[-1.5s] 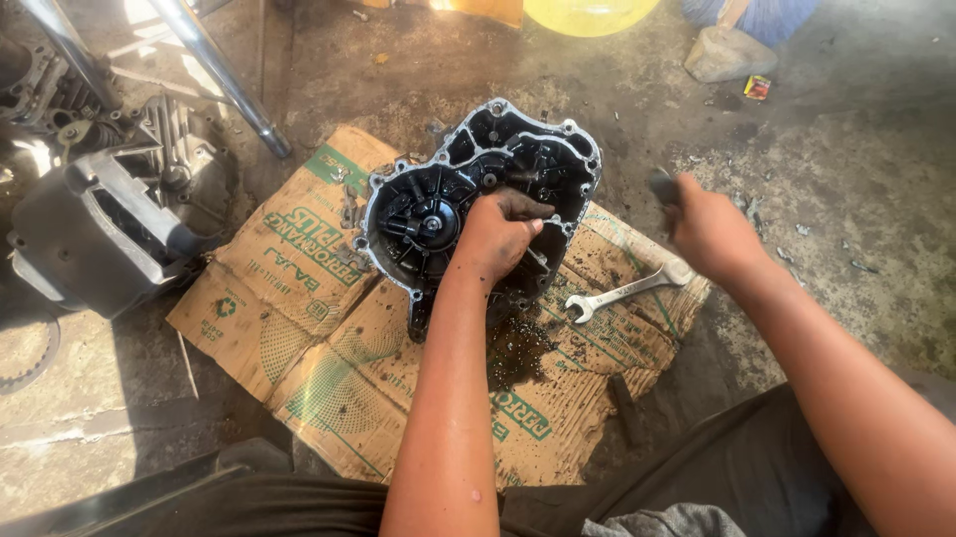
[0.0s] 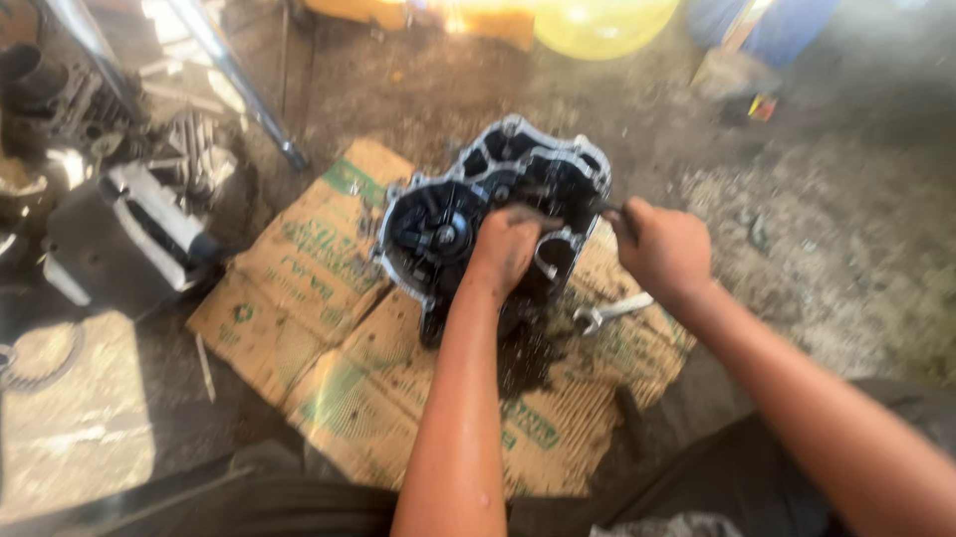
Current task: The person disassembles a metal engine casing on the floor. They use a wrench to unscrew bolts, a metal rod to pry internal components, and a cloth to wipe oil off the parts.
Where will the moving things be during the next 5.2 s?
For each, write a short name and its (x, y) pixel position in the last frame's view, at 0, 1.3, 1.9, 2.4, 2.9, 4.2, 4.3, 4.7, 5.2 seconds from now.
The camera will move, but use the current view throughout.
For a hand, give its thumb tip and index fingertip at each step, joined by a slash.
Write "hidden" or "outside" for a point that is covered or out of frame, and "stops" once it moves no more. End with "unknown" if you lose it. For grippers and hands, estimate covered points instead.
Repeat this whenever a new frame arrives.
flat metal bar: (615, 219) (594, 247) (595, 235) (578, 291) (559, 332) (586, 405) stops
right hand: (604, 232)/(628, 245) (598, 254)/(595, 257) (593, 263)/(610, 268) (575, 320)/(574, 299) (582, 318)/(569, 304) (580, 315)/(590, 296) (575, 316)/(564, 291) (591, 304)/(561, 283) (595, 307)/(556, 287)

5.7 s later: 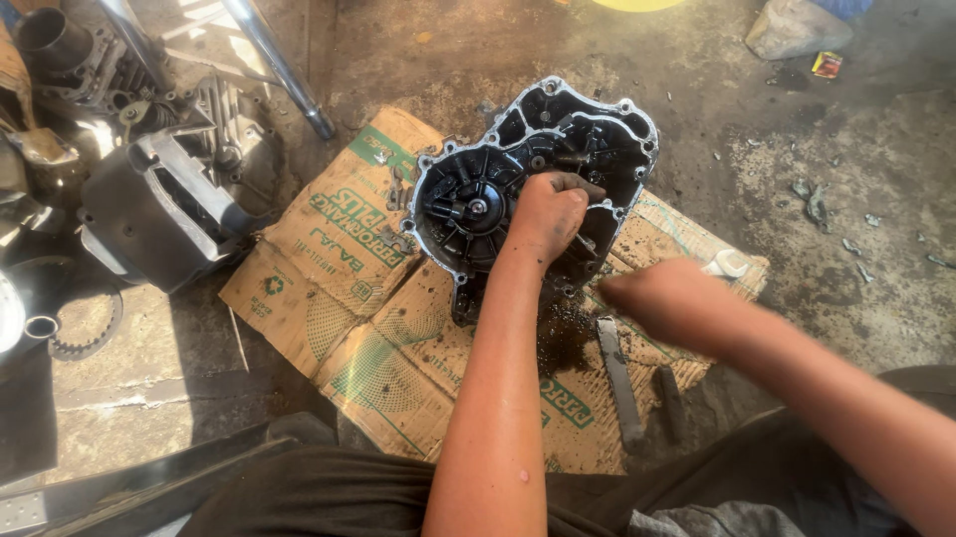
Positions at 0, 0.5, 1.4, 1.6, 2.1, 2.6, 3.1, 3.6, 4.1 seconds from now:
black metal engine casing: (529, 182) (524, 181) (515, 183) (502, 187) (517, 185) (535, 202) stops
silver open-end wrench: (717, 267) (717, 267) (717, 267) (717, 267) (659, 302) (653, 310) (640, 265) (707, 267) (707, 267)
grey cloth rag: (714, 521) (714, 521) (714, 521) (714, 521) (714, 521) (714, 521) (714, 521) (716, 478) (718, 432)
left hand: (580, 199)/(600, 194) (574, 199)/(597, 194) (586, 201)/(587, 209) (569, 193)/(571, 193) (564, 229)/(540, 219) outside/(584, 424) (447, 138)/(558, 180) (431, 140)/(511, 175) (476, 145)/(564, 171)
right hand: (625, 294)/(621, 291) (610, 289)/(593, 272) (597, 326)/(613, 310) (638, 302)/(639, 287) (667, 294)/(656, 277) (664, 298)/(648, 280) (653, 272)/(652, 256) (742, 482)/(710, 447) (752, 372)/(733, 347)

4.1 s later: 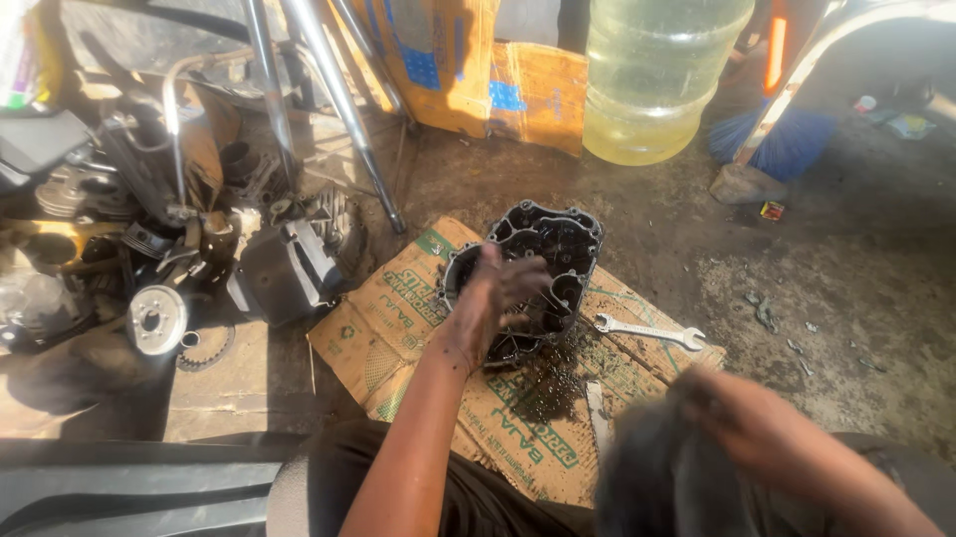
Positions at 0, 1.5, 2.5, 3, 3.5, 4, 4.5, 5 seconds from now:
grey cloth rag: (665, 462) (607, 270) (631, 280) (619, 268) (607, 308) (631, 304) (664, 314) (658, 281)
left hand: (484, 241)/(544, 262) (614, 231)/(573, 194) (567, 205)/(579, 219) (548, 202)/(542, 193) (544, 206)/(545, 195) (505, 228)/(528, 190) (663, 263)/(628, 208) (543, 225)/(561, 191)
right hand: (692, 418)/(684, 403) (673, 262)/(661, 250) (713, 230)/(681, 228) (702, 246)/(681, 244) (647, 294)/(624, 276) (632, 288)/(618, 282) (679, 261)/(675, 276) (662, 262)/(646, 242)

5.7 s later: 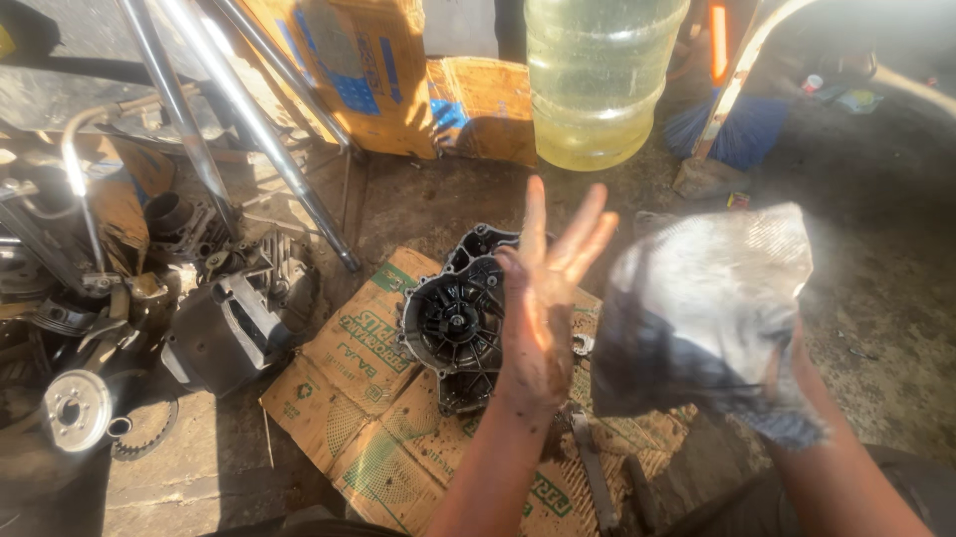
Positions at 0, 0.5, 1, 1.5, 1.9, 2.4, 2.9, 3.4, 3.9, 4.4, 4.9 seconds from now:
black metal engine casing: (472, 303) (472, 303) (472, 303) (472, 303) (472, 303) (472, 303) (472, 303) (472, 303) (458, 312) (464, 338) (461, 338)
silver open-end wrench: (583, 345) (583, 345) (583, 345) (583, 345) (583, 345) (583, 345) (583, 345) (597, 344) (603, 361) (599, 340) (597, 329)
grey cloth rag: (705, 313) (631, 289) (608, 300) (619, 287) (663, 321) (758, 496) outside stops
left hand: (533, 260)/(541, 187) (602, 286)/(600, 285) (539, 272)/(544, 266) (587, 266)/(594, 255) (624, 322)/(606, 273) (694, 365)/(668, 335) (636, 353)/(615, 336) (413, 311)/(373, 284) (415, 326)/(398, 333) (427, 306)/(387, 273) (431, 290)/(406, 298)
right hand: (713, 260)/(694, 251) (692, 316)/(639, 295) (608, 358)/(587, 346) (796, 250)/(662, 200) (589, 372)/(588, 287) (668, 404)/(647, 336) (679, 314)/(646, 267) (616, 349)/(614, 343) (617, 367)/(624, 352) (609, 341)/(619, 341) (602, 328)/(616, 339)

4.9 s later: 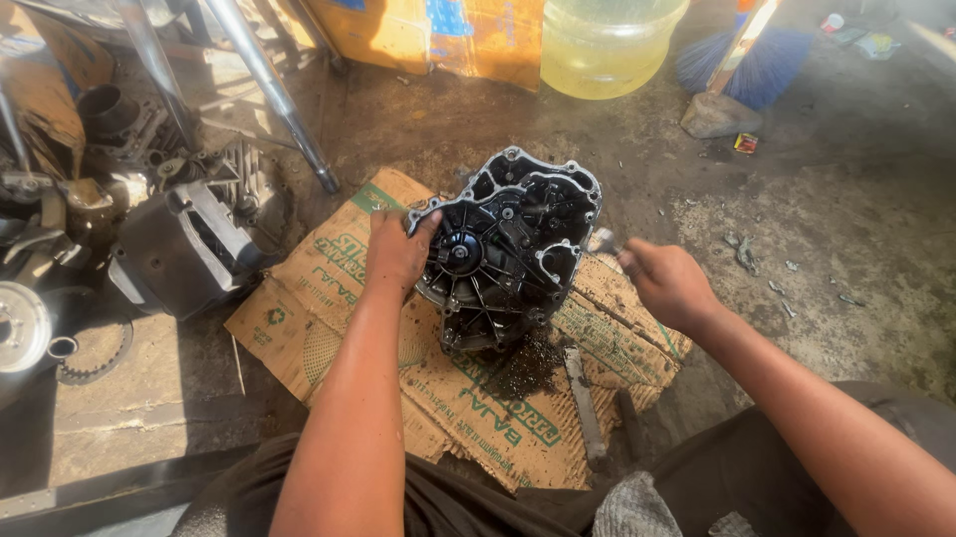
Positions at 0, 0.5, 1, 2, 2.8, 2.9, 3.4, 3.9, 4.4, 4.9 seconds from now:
black metal engine casing: (506, 240) (504, 252) (495, 248) (494, 234) (479, 237) (475, 239) (523, 286) (513, 291) (491, 278) (490, 272)
silver open-end wrench: (623, 255) (608, 295) (613, 246) (582, 274) (626, 255) (621, 250) (636, 253) (624, 253) (630, 246) (601, 281)
left hand: (439, 211)/(409, 220) (436, 213)/(413, 226) (431, 211)/(412, 233) (420, 210)/(405, 231) (412, 215)/(402, 233) (415, 214)/(403, 233) (440, 219)/(416, 246) (418, 243)/(401, 265) stops
right hand: (620, 258)/(632, 271) (613, 278)/(627, 291) (605, 264)/(604, 282) (589, 276)/(601, 300) (621, 256)/(634, 267) (624, 250)/(634, 264) (631, 255)/(634, 260) (624, 253)/(634, 264) (623, 243)/(632, 256) (619, 281)/(624, 283)

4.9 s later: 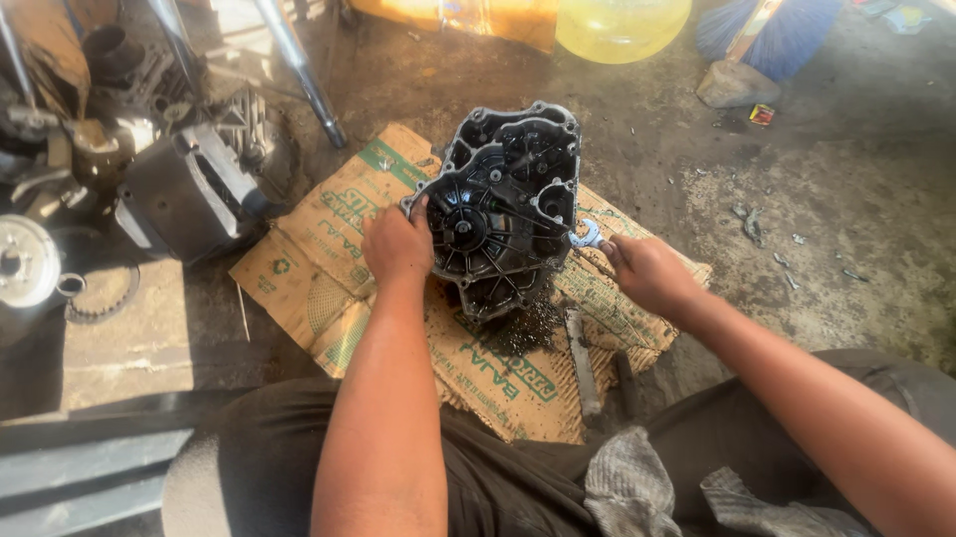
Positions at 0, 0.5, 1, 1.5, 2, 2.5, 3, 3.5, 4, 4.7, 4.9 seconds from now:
silver open-end wrench: (606, 248) (669, 193) (613, 235) (589, 259) (639, 205) (617, 247) stops
left hand: (425, 199)/(408, 225) (427, 205)/(406, 227) (422, 206)/(404, 224) (422, 204)/(404, 223) (419, 206)/(403, 227) (436, 198)/(414, 165) (575, 245)/(572, 243) (565, 249)/(568, 234) (572, 263)/(584, 233) (560, 254)/(572, 234) (551, 242)/(563, 228)
right hand: (624, 248)/(628, 251) (638, 218)/(627, 225) (619, 237)/(617, 243) (600, 251)/(615, 259) (633, 214)/(634, 232) (606, 233)/(599, 223) (618, 226)/(609, 217) stops

